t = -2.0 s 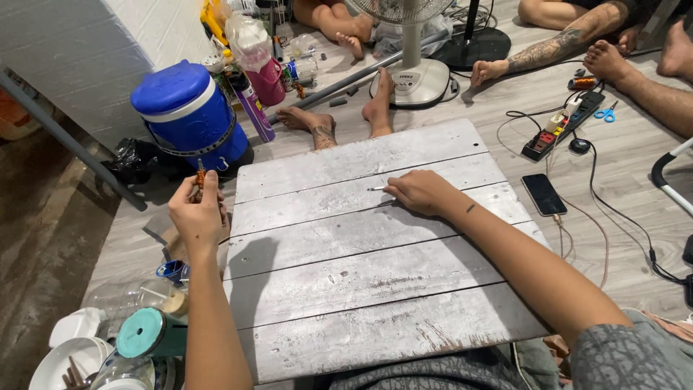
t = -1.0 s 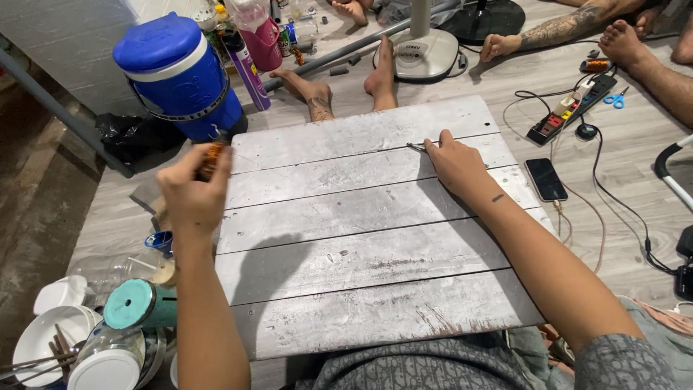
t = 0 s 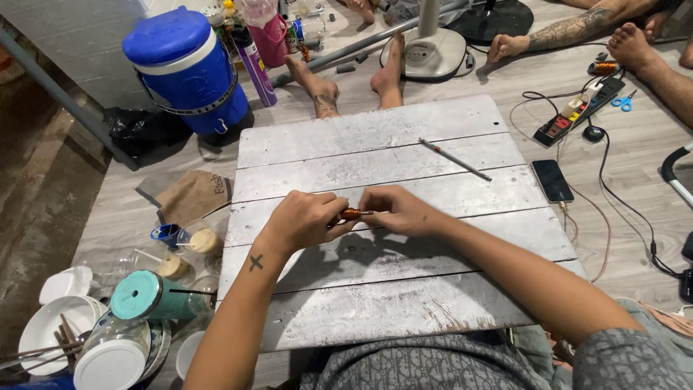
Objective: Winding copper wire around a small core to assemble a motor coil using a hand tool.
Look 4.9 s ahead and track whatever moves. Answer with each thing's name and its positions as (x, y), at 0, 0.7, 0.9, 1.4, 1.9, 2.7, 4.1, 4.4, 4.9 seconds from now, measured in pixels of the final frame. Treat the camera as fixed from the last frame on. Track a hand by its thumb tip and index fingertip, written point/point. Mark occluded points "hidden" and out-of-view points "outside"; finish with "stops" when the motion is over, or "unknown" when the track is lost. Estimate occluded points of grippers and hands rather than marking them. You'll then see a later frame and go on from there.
copper-wound motor armature: (340, 217) (349, 212) (342, 204) (357, 233) (350, 209) (350, 203) (342, 213) (364, 231) (340, 206)
left hand: (355, 224)/(338, 212) (358, 219)/(341, 211) (350, 211)/(334, 206) (367, 244)/(350, 230) (360, 223)/(343, 214) (368, 208)/(351, 204) (361, 215)/(348, 223) (374, 241)/(359, 232) (359, 219)/(347, 214)
right hand: (361, 219)/(362, 217) (377, 219)/(375, 219) (372, 215)/(369, 215) (373, 215)/(374, 209) (363, 215)/(368, 210) (375, 184)/(379, 184) (373, 208)/(371, 211) (379, 203)/(377, 205) (370, 213)/(368, 214)

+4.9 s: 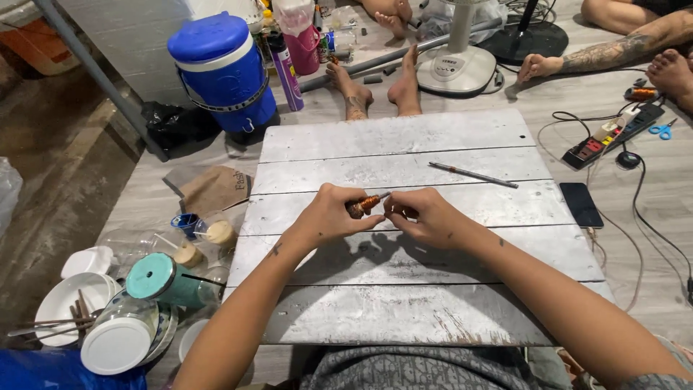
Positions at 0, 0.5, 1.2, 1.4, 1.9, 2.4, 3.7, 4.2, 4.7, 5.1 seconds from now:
copper-wound motor armature: (361, 206) (368, 219) (368, 234) (375, 232) (358, 201) (366, 220) (325, 174) (298, 164) (257, 166) (252, 154)
thin gray winding rod: (473, 175) (473, 175) (473, 175) (473, 175) (473, 175) (473, 175) (392, 217) (427, 179) (460, 154) (449, 152)
left hand: (379, 220)/(367, 215) (383, 233)/(374, 223) (382, 242)/(377, 249) (385, 239)/(379, 244) (378, 200)/(363, 221) (384, 233)/(372, 231) (347, 166)/(338, 194) (308, 142)/(314, 170) (241, 124)/(259, 151) (247, 123)/(260, 153)
right hand: (390, 215)/(388, 216) (387, 213)/(390, 211) (387, 214)/(384, 213) (390, 208)/(382, 207) (388, 217)/(374, 212) (389, 215)/(384, 212) (385, 218)/(382, 219) (411, 181)/(396, 162) (449, 142)/(447, 147) (442, 149)/(442, 147)

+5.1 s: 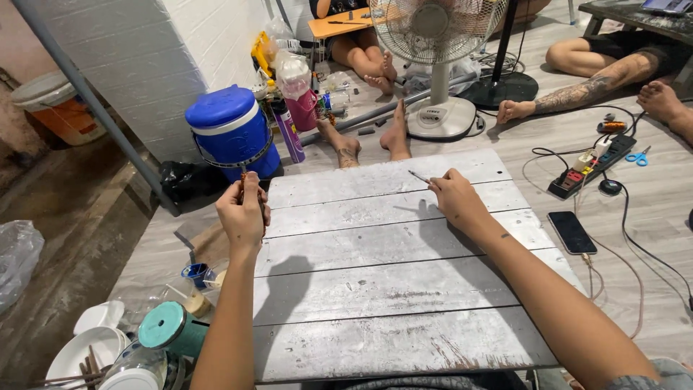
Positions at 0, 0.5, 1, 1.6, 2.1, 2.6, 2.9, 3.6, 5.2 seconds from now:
copper-wound motor armature: (256, 197) (330, 224) (355, 239) (357, 236) (362, 249) (351, 229) (348, 225) (349, 239) hidden
thin gray winding rod: (435, 186) (447, 204) (456, 214) stops
left hand: (251, 170)/(263, 196) (348, 220)/(334, 229) (373, 240)/(361, 249) (364, 243)/(357, 241) (370, 262)/(363, 248) (366, 242)/(356, 228) (357, 236)/(355, 218) (364, 243)/(361, 250) unknown
right hand: (431, 184)/(430, 183) (446, 204)/(450, 204) (382, 238)/(386, 246) (374, 246)/(368, 242) (378, 238)/(375, 231) (375, 234)/(363, 228) (379, 231)/(364, 225) (379, 238)/(371, 243) (536, 308)/(521, 291)

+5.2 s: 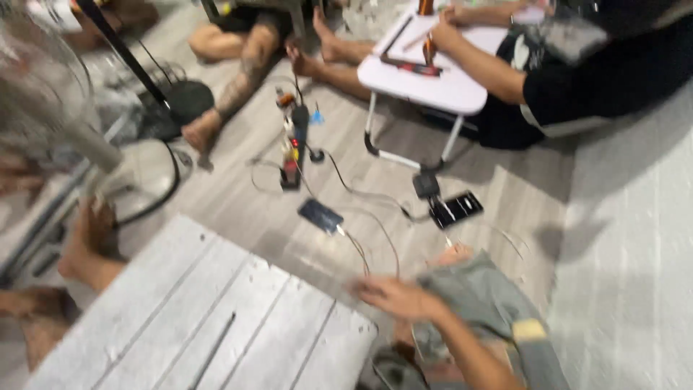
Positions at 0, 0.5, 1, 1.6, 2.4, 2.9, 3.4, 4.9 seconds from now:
copper-wound motor armature: hidden hidden hidden (305, 260) (307, 244) (312, 250) (317, 261) (264, 265)

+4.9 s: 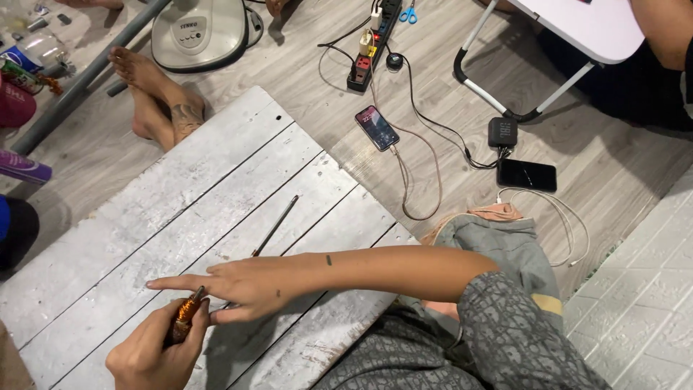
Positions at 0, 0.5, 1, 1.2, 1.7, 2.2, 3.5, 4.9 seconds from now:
copper-wound motor armature: (183, 322) (189, 349) (205, 354) (211, 352) (171, 305) (144, 334) outside (93, 350)
thin gray winding rod: (273, 231) (273, 231) (273, 231) (273, 231) (273, 231) (273, 231) (181, 252) hidden
left hand: (199, 304)/(182, 305) (209, 348)/(207, 335) (225, 356)/(225, 350) (228, 351)/(225, 349) (195, 314)/(179, 304) (165, 338)/(164, 327) outside/(3, 352) (123, 344)/(121, 355)
right hand: (215, 317)/(158, 280) (199, 307)/(197, 309) (215, 325)/(222, 316) (207, 315)/(206, 316) (192, 316)/(186, 311) (189, 318)/(169, 308) (217, 224)/(206, 226) (137, 336)/(129, 332)

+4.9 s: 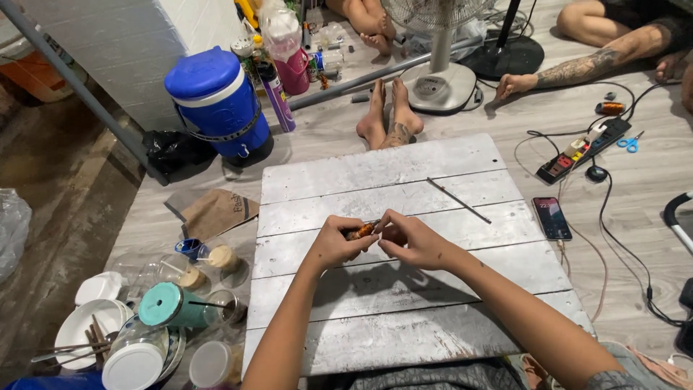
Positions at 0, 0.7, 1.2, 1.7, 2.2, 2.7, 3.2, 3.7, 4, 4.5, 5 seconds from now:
copper-wound motor armature: (355, 233) (372, 246) (362, 234) (381, 264) (358, 228) (382, 260) (353, 241) (355, 245) (363, 272) (361, 255) (356, 232)
left hand: (371, 241)/(368, 246) (392, 259)/(380, 254) (371, 236)/(367, 230) (394, 277)/(378, 256) (370, 229)/(362, 231) (396, 272)/(382, 261) (355, 215)/(368, 227) (362, 233)/(368, 226) (373, 266)/(376, 260) (373, 243)/(376, 257) (366, 230)/(367, 241)
right hand: (383, 241)/(381, 235) (386, 241)/(385, 239) (387, 237)/(385, 239) (394, 242)/(395, 244) (389, 240)/(390, 242) (389, 240)/(392, 241) (384, 238)/(386, 241) (383, 242)/(385, 243) (386, 251)/(387, 252) (384, 246)/(385, 246) (386, 237)/(386, 239)

